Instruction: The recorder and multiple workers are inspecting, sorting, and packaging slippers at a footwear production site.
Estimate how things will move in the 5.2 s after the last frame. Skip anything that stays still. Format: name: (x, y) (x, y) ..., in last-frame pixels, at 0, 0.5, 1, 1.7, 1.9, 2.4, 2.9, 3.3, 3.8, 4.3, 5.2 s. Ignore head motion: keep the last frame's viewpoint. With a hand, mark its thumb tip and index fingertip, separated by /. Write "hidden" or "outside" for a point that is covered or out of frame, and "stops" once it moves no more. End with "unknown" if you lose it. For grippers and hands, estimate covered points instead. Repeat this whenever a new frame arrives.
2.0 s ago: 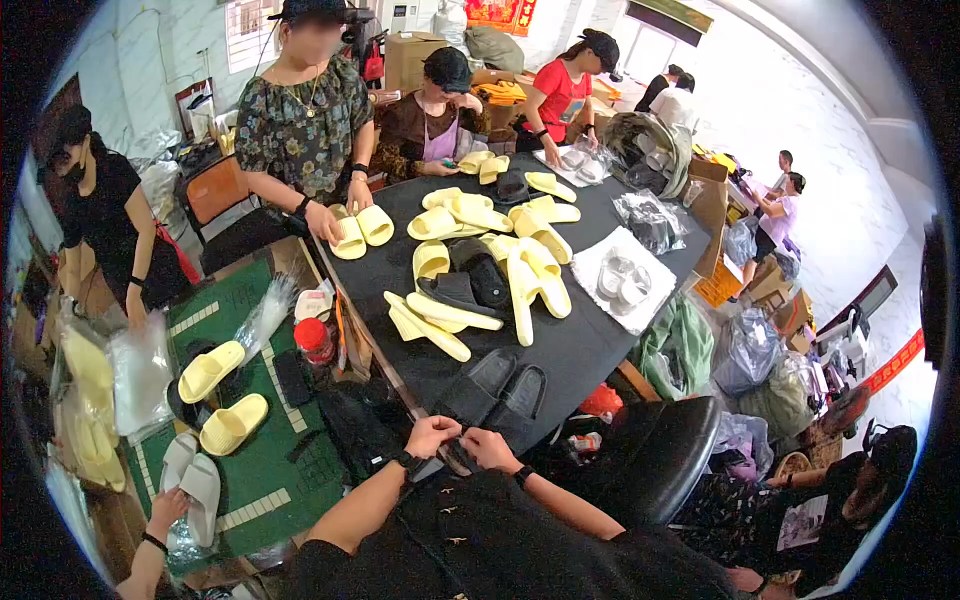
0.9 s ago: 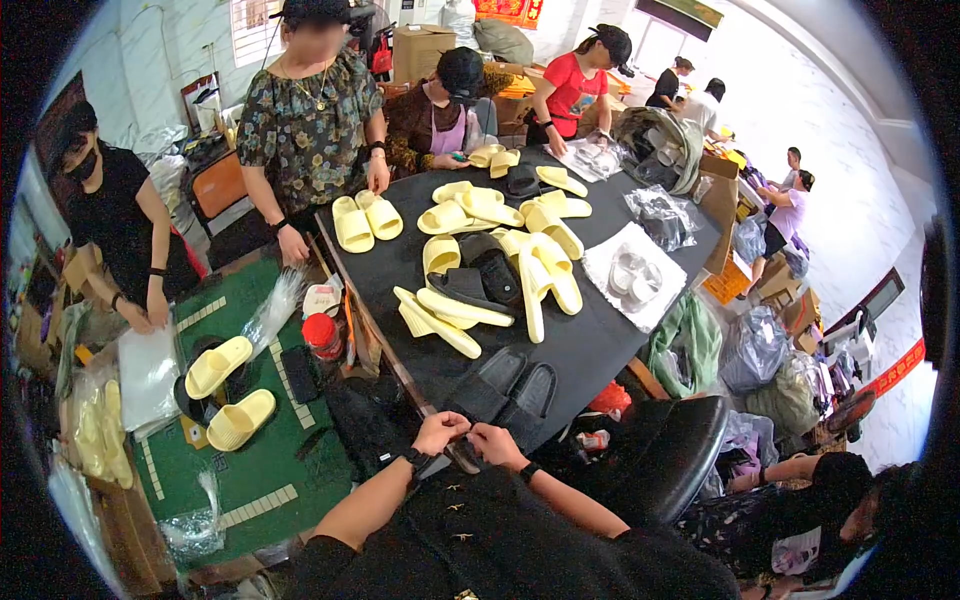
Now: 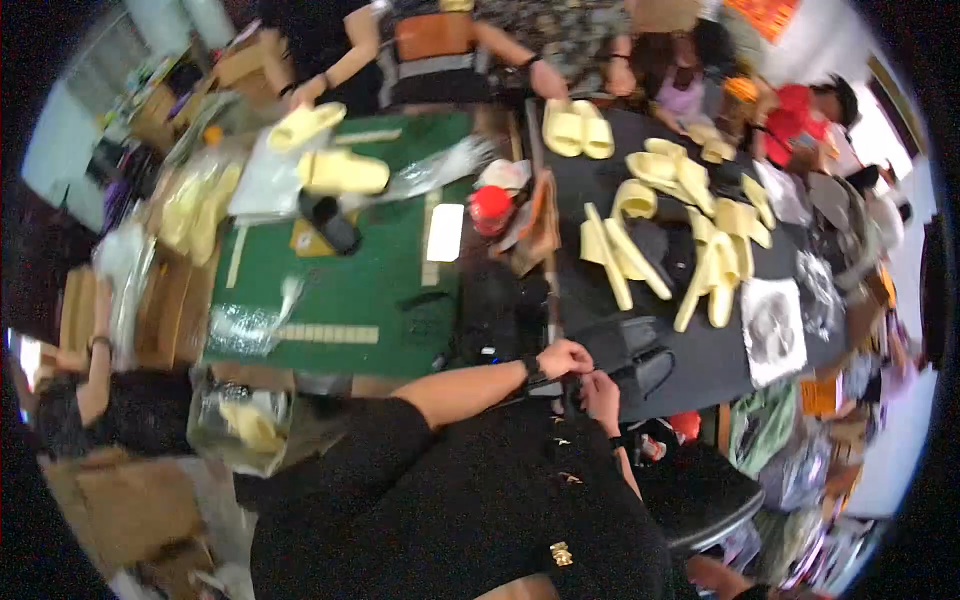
black slipper: (618, 337) (618, 337) (618, 337) (628, 337) (624, 341) (600, 328) (256, 308) (268, 325) stops
black slipper: (642, 375) (642, 375) (635, 377) (626, 388) (630, 391) (662, 267) (275, 262) (260, 277) stops
pale yellow slipper: (723, 282) (723, 282) (723, 282) (723, 282) (723, 282) (723, 282) (723, 282) (723, 282) (703, 258) (638, 330) (617, 328)
pale yellow slipper: (698, 288) (698, 288) (698, 288) (698, 288) (698, 288) (698, 288) (698, 288) (696, 277) (690, 266) (628, 381) (634, 398)
left hand: (589, 368)/(589, 365) (592, 369)/(588, 370) (613, 361)/(608, 367) (618, 387)/(633, 375) (620, 394)/(630, 382) (634, 299)/(632, 269) (293, 292)/(275, 266) (349, 363)/(342, 352) (379, 353)/(374, 342) (474, 345)/(473, 332) (582, 334)/(576, 329)
right hand: (585, 378)/(583, 385) (589, 377)/(585, 384) (602, 378)/(615, 363) (707, 429)/(703, 433) (699, 441)/(693, 444) (699, 428)/(690, 432) (701, 382)/(690, 384) (694, 288)/(693, 284) (700, 298)/(703, 296) (648, 379)/(649, 393) (637, 411)/(638, 414)

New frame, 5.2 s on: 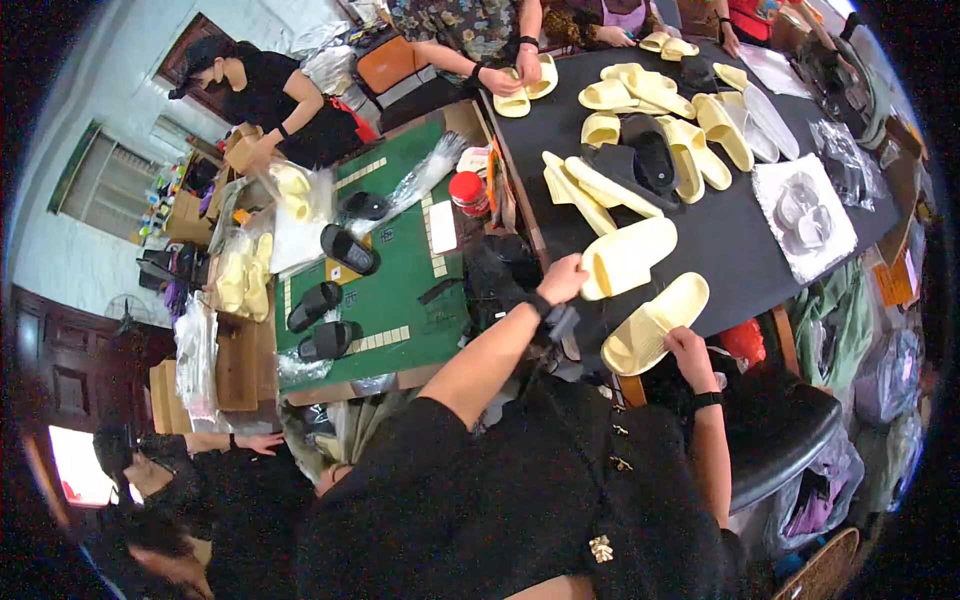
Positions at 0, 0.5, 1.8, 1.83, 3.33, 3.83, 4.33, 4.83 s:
pale yellow slipper: (629, 256) (602, 284) stops
pale yellow slipper: (655, 324) (628, 313) stops
left hand: (587, 271)/(582, 268) (561, 311)/(555, 305) (578, 270)/(585, 264) (572, 274)/(579, 268) (547, 315)/(553, 312) (550, 313)/(556, 311) (549, 312)/(555, 310) (560, 315)/(568, 309)
right hand: (668, 339)/(671, 342) (675, 302)/(676, 306) (697, 251)/(694, 255) (699, 251)/(695, 255) (698, 275)/(695, 277) (682, 286)/(679, 289) (663, 296)/(664, 299) (642, 292)/(644, 293)

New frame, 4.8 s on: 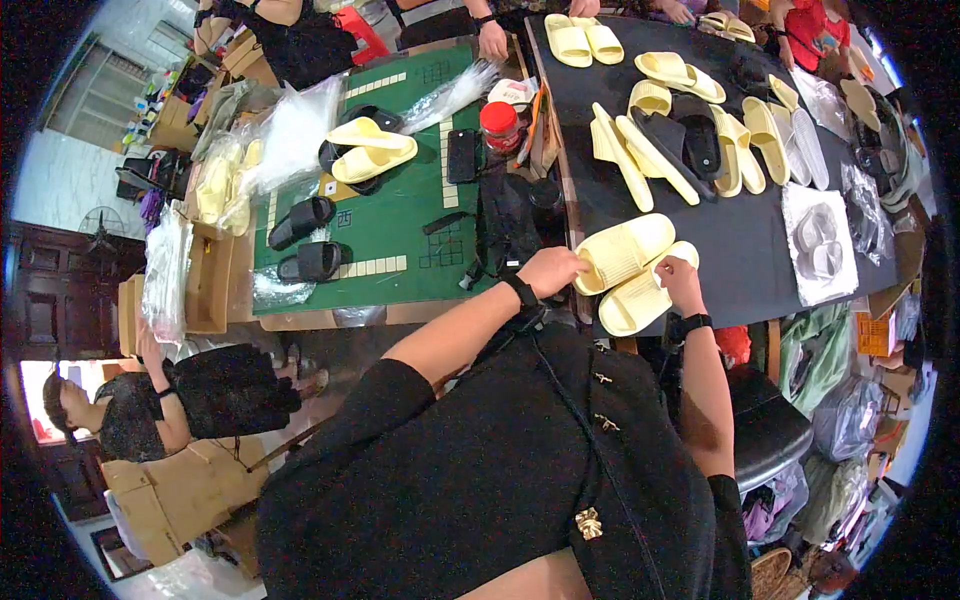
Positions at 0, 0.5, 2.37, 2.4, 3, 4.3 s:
left hand: (576, 275)/(584, 270) (593, 298)/(592, 297) (603, 291)/(604, 285) (604, 293)/(604, 287) (587, 327)/(589, 321) (612, 291)/(609, 293)
right hand: (659, 269)/(661, 270) (657, 276)/(658, 279) (659, 282)/(659, 281) (660, 282)/(659, 282) (650, 280)/(651, 279) (633, 281)/(623, 275)

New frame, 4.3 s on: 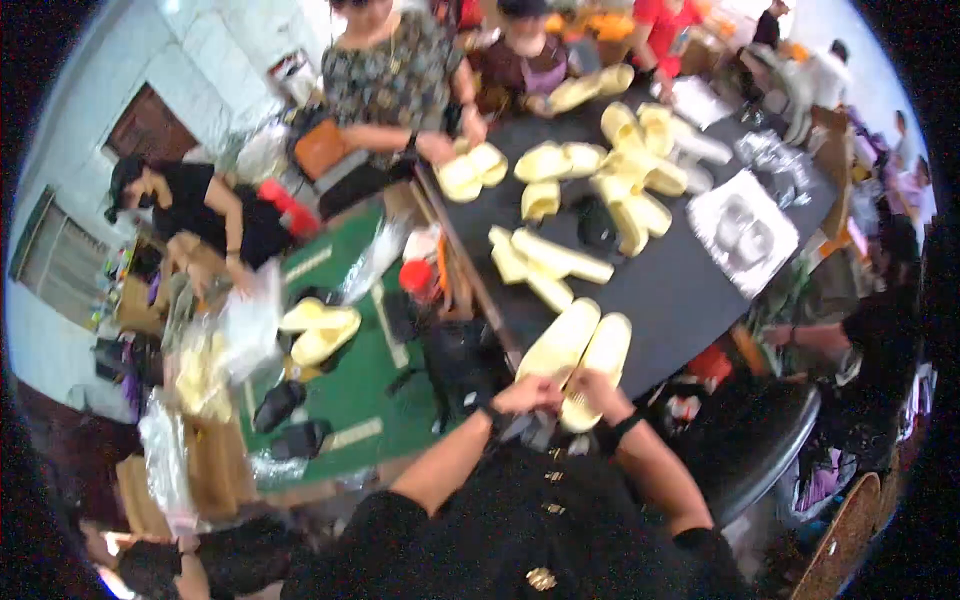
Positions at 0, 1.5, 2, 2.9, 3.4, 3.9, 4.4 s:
left hand: (558, 395)/(557, 397) (541, 384)/(544, 386) stops
right hand: (574, 378)/(565, 376) (553, 391)/(555, 394) (554, 393)/(555, 395) (551, 390)/(555, 396) (552, 390)/(558, 394) (564, 395)/(566, 394) (562, 394)/(563, 392)

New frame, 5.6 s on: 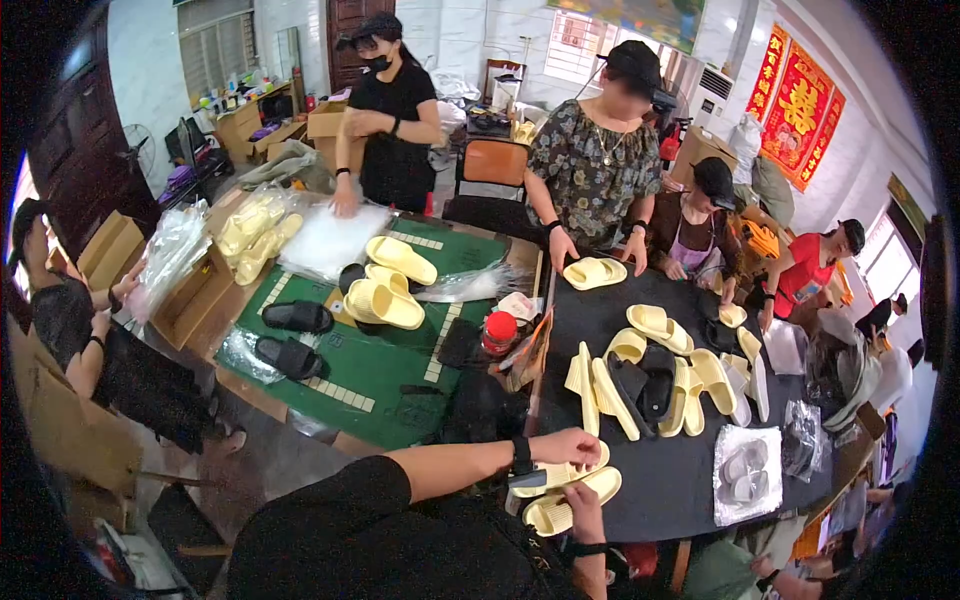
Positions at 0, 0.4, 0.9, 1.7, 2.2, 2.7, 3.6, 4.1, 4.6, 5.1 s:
pale yellow slipper: (570, 466) (565, 465) (579, 494) (341, 409) (320, 364) (325, 355) stops
pale yellow slipper: (573, 501) (572, 502) (627, 502) (337, 364) (291, 335) (277, 334) stops
left hand: (597, 462)/(593, 464) (565, 488)/(579, 480) (611, 499)/(611, 489) (349, 378)/(341, 372) (306, 353)/(284, 341) (380, 460)/(374, 458) (388, 481)/(383, 483) (397, 501)/(394, 503) (390, 481)/(395, 482) (396, 463)/(398, 458)
right hand: (571, 488)/(565, 492) (681, 557)/(672, 561) (649, 578)/(641, 579) (623, 487)/(616, 492) (594, 485)/(591, 486) (577, 489)/(576, 494) (573, 489)/(572, 489) (565, 493)/(564, 496) (627, 454)/(623, 453) (591, 410)/(599, 396)

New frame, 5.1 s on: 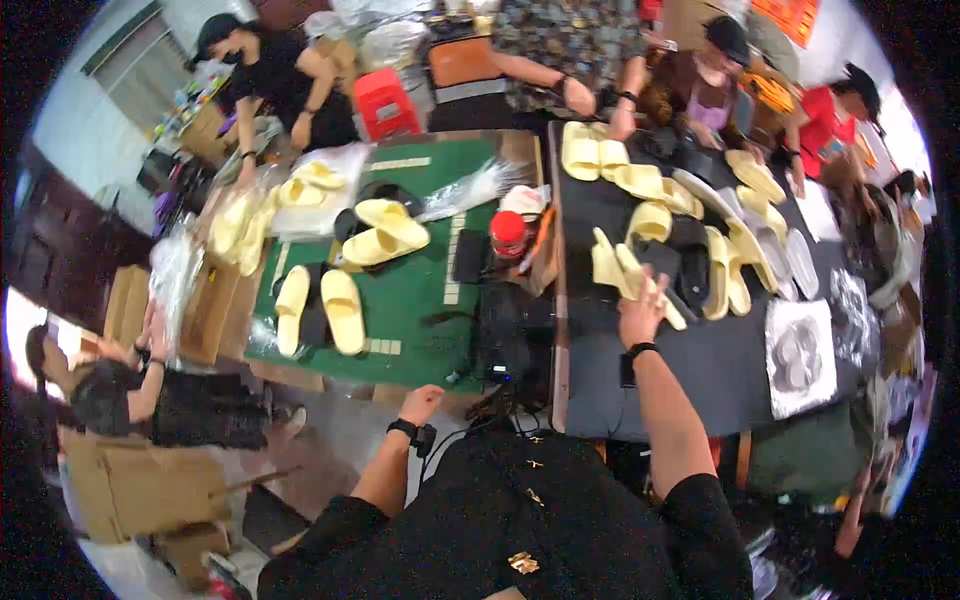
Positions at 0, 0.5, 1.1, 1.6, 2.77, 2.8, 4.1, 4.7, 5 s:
pale yellow slipper: (610, 265) (610, 265) (573, 337) (608, 389) (626, 403) (627, 403) (669, 371) (650, 391) (635, 382)
pale yellow slipper: (650, 285) (637, 299) (635, 299) (636, 307) (633, 366) (633, 365) (619, 361) (602, 367) (597, 351)
left hand: (437, 400)/(438, 393) (450, 391)/(450, 382) (593, 314)/(598, 307) (637, 322)/(632, 300) (616, 366)/(636, 349) (617, 370)/(633, 354) (643, 344)/(635, 319) (598, 369)/(609, 335) (616, 399)/(618, 356)
right hand: (623, 299)/(628, 282) (662, 327)/(661, 327) (729, 442)/(723, 444) (672, 495)/(668, 496) (633, 416)/(633, 419) (634, 417)/(635, 419) (677, 398)/(676, 397) (660, 403)/(660, 404) (648, 398)/(647, 399)

